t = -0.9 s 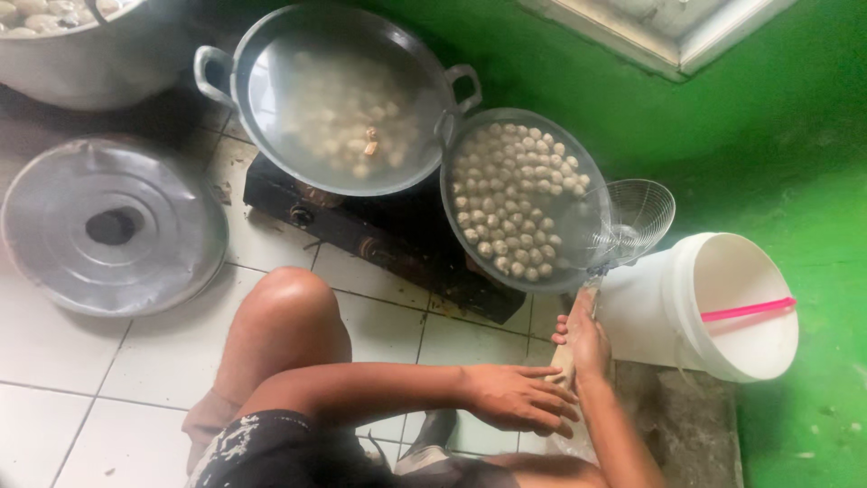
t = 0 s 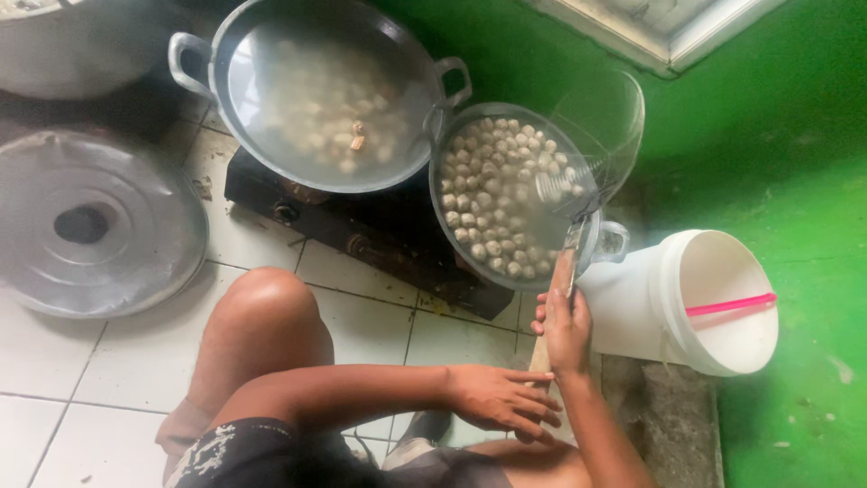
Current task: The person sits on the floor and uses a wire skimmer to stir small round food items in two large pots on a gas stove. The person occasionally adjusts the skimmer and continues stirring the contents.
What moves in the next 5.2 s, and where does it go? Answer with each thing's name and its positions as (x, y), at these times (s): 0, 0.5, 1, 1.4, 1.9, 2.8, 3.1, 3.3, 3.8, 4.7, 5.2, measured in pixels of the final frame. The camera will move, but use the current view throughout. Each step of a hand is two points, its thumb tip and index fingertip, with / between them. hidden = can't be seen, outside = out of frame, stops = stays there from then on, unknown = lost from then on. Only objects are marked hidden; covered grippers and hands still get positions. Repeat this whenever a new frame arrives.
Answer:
wire skimmer with wooden handle: (574, 233) (593, 273) (560, 261) (548, 248) (582, 249) (554, 271) (559, 254) (559, 242) (589, 277) (568, 253) (596, 217)
left hand: (522, 435)/(548, 440) (526, 415)/(558, 412) (524, 431)/(548, 427) (520, 440)/(537, 439) (512, 430)/(534, 437) (509, 440)/(537, 443) (507, 435)/(535, 443) (503, 431)/(528, 441) (508, 426)/(531, 430) (500, 405)/(544, 409) (472, 356)/(528, 350)
right hand: (559, 291)/(551, 289) (578, 294)/(567, 297) (556, 296)/(543, 296) (542, 297)/(531, 296) (564, 297)/(555, 295) (546, 301)/(536, 301) (548, 298)/(538, 298) (545, 293)/(534, 296) (569, 294)/(558, 295) (551, 297)/(544, 300) (579, 250)/(566, 242)

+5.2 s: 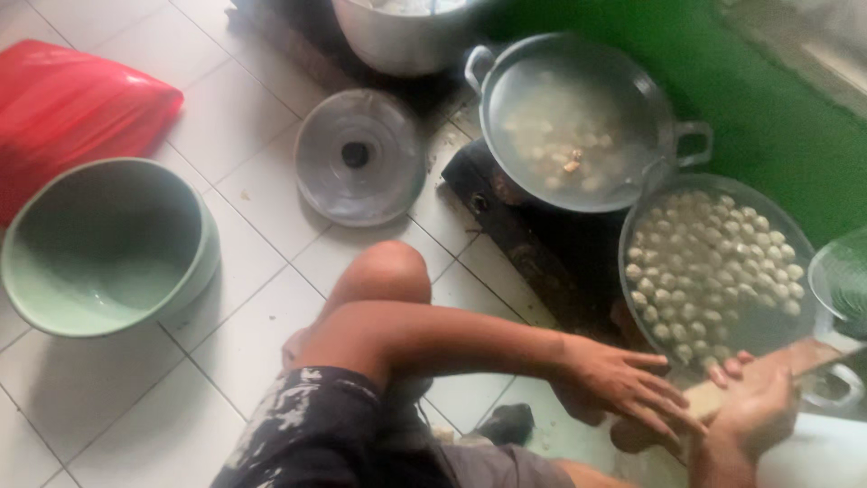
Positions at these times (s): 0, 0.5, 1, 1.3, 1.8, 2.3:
wire skimmer with wooden handle: (833, 347) (807, 293) (660, 174) (624, 159) (667, 187) (803, 312)
left hand: (593, 412)/(668, 441) (605, 408)/(655, 460) (564, 339)/(596, 357) (555, 328)/(589, 335) (551, 321)/(585, 343) (462, 157)/(502, 140)
right hand: (786, 374)/(769, 358) (732, 353)/(733, 336) (627, 241)/(611, 237) (607, 223)/(591, 222) (624, 241)/(616, 241) (751, 369)/(761, 358)

